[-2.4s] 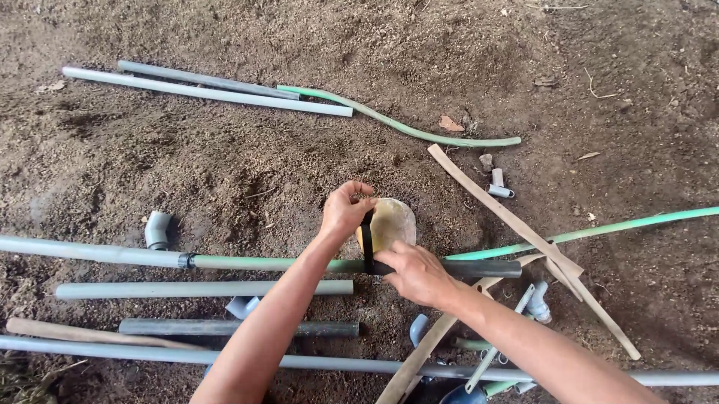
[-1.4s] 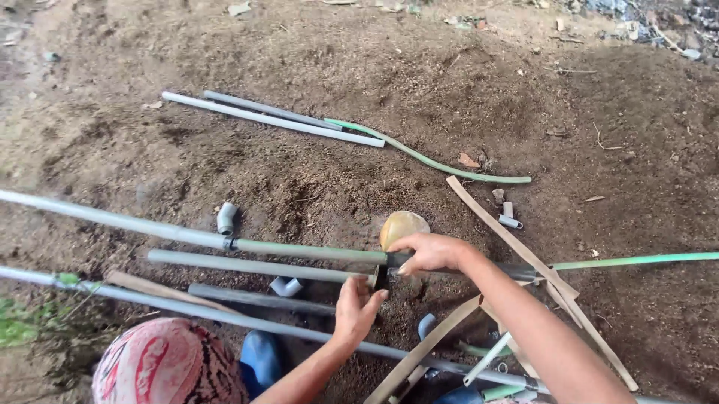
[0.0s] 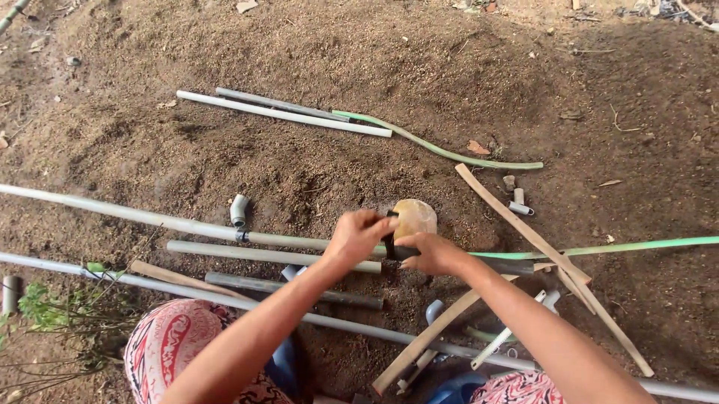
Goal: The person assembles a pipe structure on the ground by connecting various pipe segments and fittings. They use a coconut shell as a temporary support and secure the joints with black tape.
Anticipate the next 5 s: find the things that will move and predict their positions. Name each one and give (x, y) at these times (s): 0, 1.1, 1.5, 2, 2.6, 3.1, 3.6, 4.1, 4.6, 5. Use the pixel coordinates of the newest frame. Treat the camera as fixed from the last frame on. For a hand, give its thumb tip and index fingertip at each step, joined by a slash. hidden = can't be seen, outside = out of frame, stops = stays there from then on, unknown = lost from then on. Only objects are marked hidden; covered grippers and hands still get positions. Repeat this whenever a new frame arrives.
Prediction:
long joined pipe of grey, green and black sections: (273, 240) (271, 248) (264, 254) (269, 241) (263, 241) (267, 247) (267, 244) (267, 242) (272, 237) (284, 237)
roll of black tape: (390, 220) (379, 285) (377, 278) (373, 284) (378, 215) (380, 235) (366, 291) (371, 273) (369, 269) (381, 286)
left hand: (394, 220)/(386, 228) (374, 291)/(364, 288) (383, 280)/(362, 267) (380, 294)/(371, 293) (386, 221)/(374, 231) (389, 229)/(377, 236) (367, 284)/(360, 284) (396, 274)/(381, 263) (387, 270)/(384, 263) (389, 285)/(385, 274)
right hand: (401, 268)/(394, 247) (401, 281)/(386, 254) (399, 289)/(385, 261) (398, 272)/(385, 246) (393, 277)/(383, 252) (399, 274)/(380, 250) (404, 277)/(377, 254) (394, 276)/(377, 250) (392, 271)/(379, 246) (399, 260)/(385, 239)

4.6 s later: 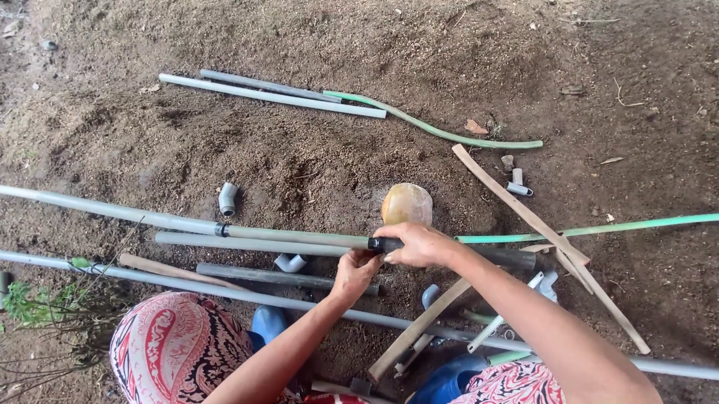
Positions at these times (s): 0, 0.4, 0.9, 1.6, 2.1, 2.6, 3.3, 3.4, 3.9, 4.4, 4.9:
long joined pipe of grey, green and black sections: (258, 233) (271, 232) (273, 235) (273, 239) (268, 240) (260, 241) (258, 238) (258, 241) (261, 246) (266, 248) (270, 252)
roll of black tape: (365, 259) (376, 277) (369, 230) (372, 227) (377, 218) (363, 265) (373, 280) (372, 281) (377, 291) hidden hidden
left hand: (384, 259)/(380, 252) (384, 276)/(380, 264) (382, 236)/(376, 217) (377, 233)/(376, 210) (383, 219)/(383, 212) (384, 263)/(375, 259) (378, 263)/(366, 269) (377, 263)/(367, 260) (379, 270)/(382, 277) (380, 276)/(379, 282) (376, 285)/(378, 289)
right hand: (386, 262)/(372, 236) (392, 250)/(378, 228) (399, 248)/(383, 229) (388, 258)/(389, 248) (381, 257)/(386, 240) (378, 255)/(378, 247) (377, 256)/(377, 252) (376, 258)/(378, 254) (377, 271)/(377, 264) (383, 273)/(383, 267) (381, 274)/(383, 270)

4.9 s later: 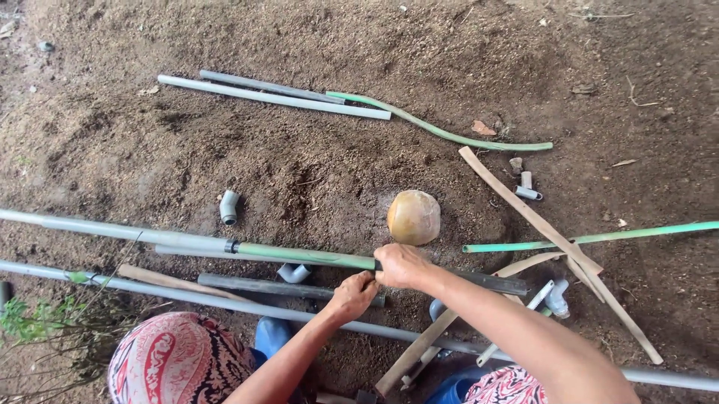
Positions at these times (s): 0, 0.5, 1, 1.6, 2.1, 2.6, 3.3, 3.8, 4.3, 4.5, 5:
long joined pipe of grey, green and black sections: (267, 251) (283, 204) (284, 221) (274, 229) (270, 229) (275, 224) (256, 222) stops
roll of black tape: hidden hidden (348, 245) (343, 245) (353, 247) (369, 245) (340, 234) (358, 251) (399, 264) (411, 284) (426, 309)
left hand: (376, 285)/(377, 288) (388, 322)/(386, 322) (333, 227)/(342, 225) (332, 222)/(334, 221) (343, 229)/(349, 228) (356, 227)/(359, 229) (325, 220)/(331, 220) (352, 238)/(352, 243) (381, 267)/(383, 267) (368, 252)/(371, 251) (213, 191)/(213, 186)
right hand: (381, 274)/(383, 269) (396, 216)/(400, 215) (390, 239)/(390, 229) (387, 248)/(389, 236) (401, 257)/(405, 247) (407, 252)/(410, 254) (426, 245)/(427, 233) (385, 256)/(391, 247) (403, 278)/(413, 279) (408, 289)/(417, 294) (476, 239)/(470, 206)

